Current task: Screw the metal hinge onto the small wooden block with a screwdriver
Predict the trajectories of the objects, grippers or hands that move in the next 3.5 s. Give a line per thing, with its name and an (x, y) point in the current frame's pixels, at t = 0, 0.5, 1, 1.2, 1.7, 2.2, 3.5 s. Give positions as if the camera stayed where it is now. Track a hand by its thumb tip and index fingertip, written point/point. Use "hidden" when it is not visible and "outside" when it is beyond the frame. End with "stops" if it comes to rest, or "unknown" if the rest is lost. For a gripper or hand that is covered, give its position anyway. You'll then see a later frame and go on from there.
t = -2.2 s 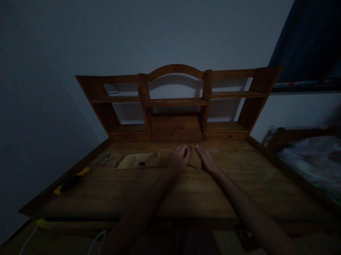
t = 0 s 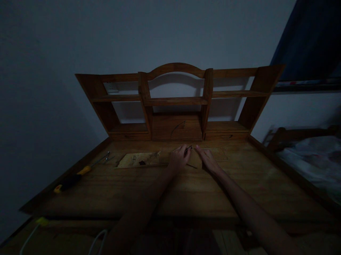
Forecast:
small wooden block: (195, 159) (195, 159) (196, 154) stops
left hand: (190, 149)/(189, 152) (189, 149)/(189, 150) (189, 148)/(191, 146) (188, 149)/(192, 142) (189, 149)/(191, 141) (190, 152)/(194, 143) (193, 151)/(194, 143)

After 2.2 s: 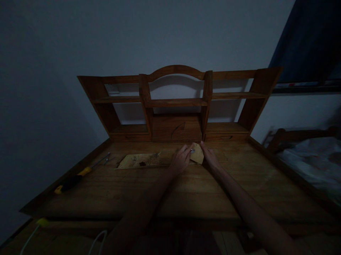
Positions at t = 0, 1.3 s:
right hand: (202, 144)/(195, 150) (194, 151)/(194, 148)

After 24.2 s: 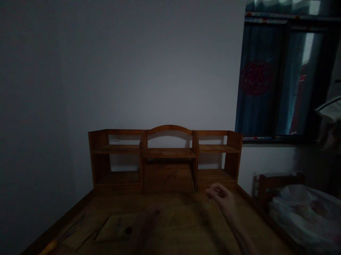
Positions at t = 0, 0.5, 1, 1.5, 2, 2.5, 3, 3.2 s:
long wooden plank: (168, 224) (168, 224) (164, 222) (165, 214) (164, 210) (162, 211) (160, 212) (159, 212)

